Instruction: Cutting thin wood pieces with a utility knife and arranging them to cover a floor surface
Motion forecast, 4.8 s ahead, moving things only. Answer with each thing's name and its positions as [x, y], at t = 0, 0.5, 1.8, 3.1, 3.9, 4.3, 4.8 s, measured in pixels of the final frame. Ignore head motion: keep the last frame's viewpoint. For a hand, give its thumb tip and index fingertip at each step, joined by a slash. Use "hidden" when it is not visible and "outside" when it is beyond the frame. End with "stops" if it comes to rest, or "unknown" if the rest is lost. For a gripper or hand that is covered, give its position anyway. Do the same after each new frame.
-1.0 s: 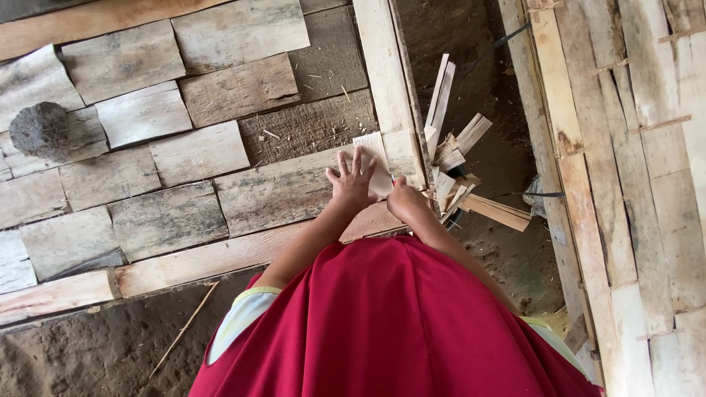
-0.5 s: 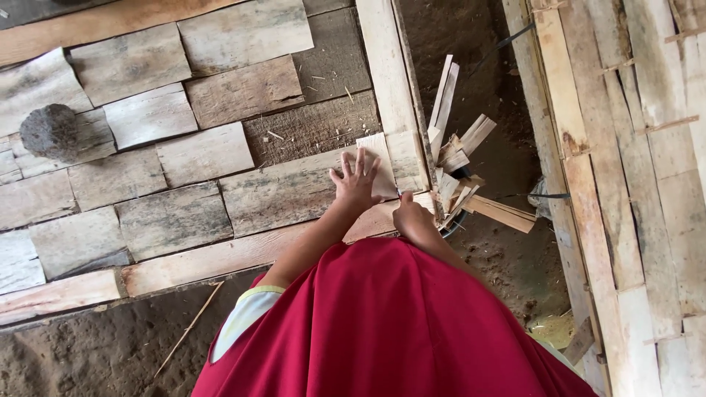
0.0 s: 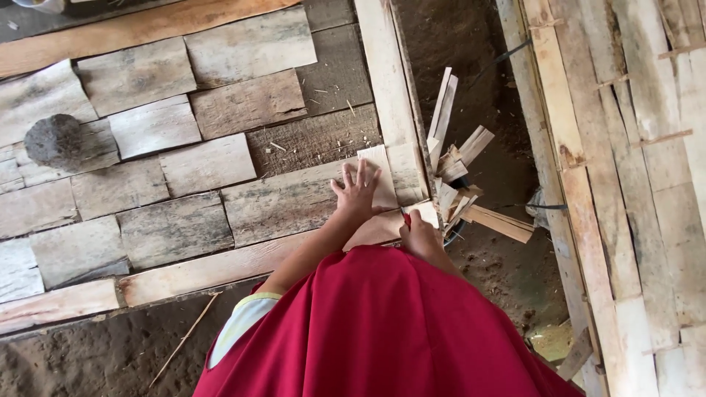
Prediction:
red utility knife: [407, 219] [412, 215] [409, 182] [393, 189] [388, 134] [393, 159] [405, 158]
left hand: [383, 212]/[379, 173] [378, 212]/[377, 173] [382, 213]/[378, 174] [378, 206]/[372, 169] [371, 203]/[372, 170] [372, 203]/[370, 165] [375, 203]/[366, 166]
right hand: [403, 225]/[408, 224] [404, 219]/[406, 223] [398, 189]/[405, 182] [380, 203]/[398, 193] [385, 147]/[390, 138] [390, 181]/[396, 175] [397, 175]/[401, 173]

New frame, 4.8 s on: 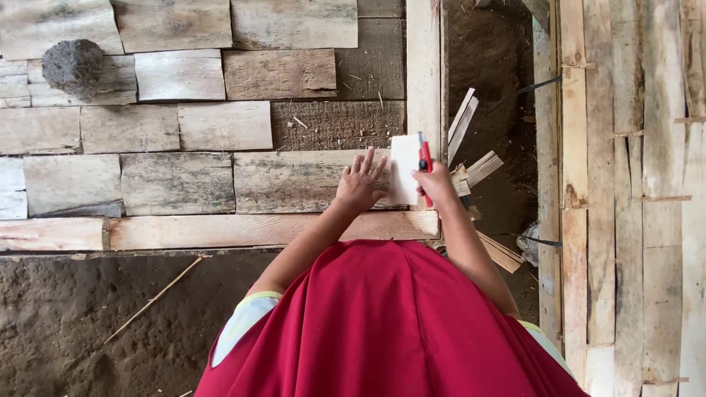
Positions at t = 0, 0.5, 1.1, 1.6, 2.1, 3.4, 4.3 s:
red utility knife: [426, 161] [413, 176] [341, 222] [339, 199] [346, 178] [355, 178] [416, 150]
small pale wood piece: [406, 170] [425, 157] [423, 162] stops
left hand: [385, 199]/[384, 160] [354, 204]/[355, 180] [295, 234]/[291, 200] [295, 220]/[293, 185] [299, 210]/[297, 178] [313, 176]/[307, 167] [322, 183]/[310, 166]
right hand: [414, 176]/[418, 175] [404, 194]/[414, 185] [339, 237]/[342, 221] [340, 210]/[340, 191] [349, 190]/[349, 173] [360, 192]/[358, 176] [413, 170]/[426, 158]

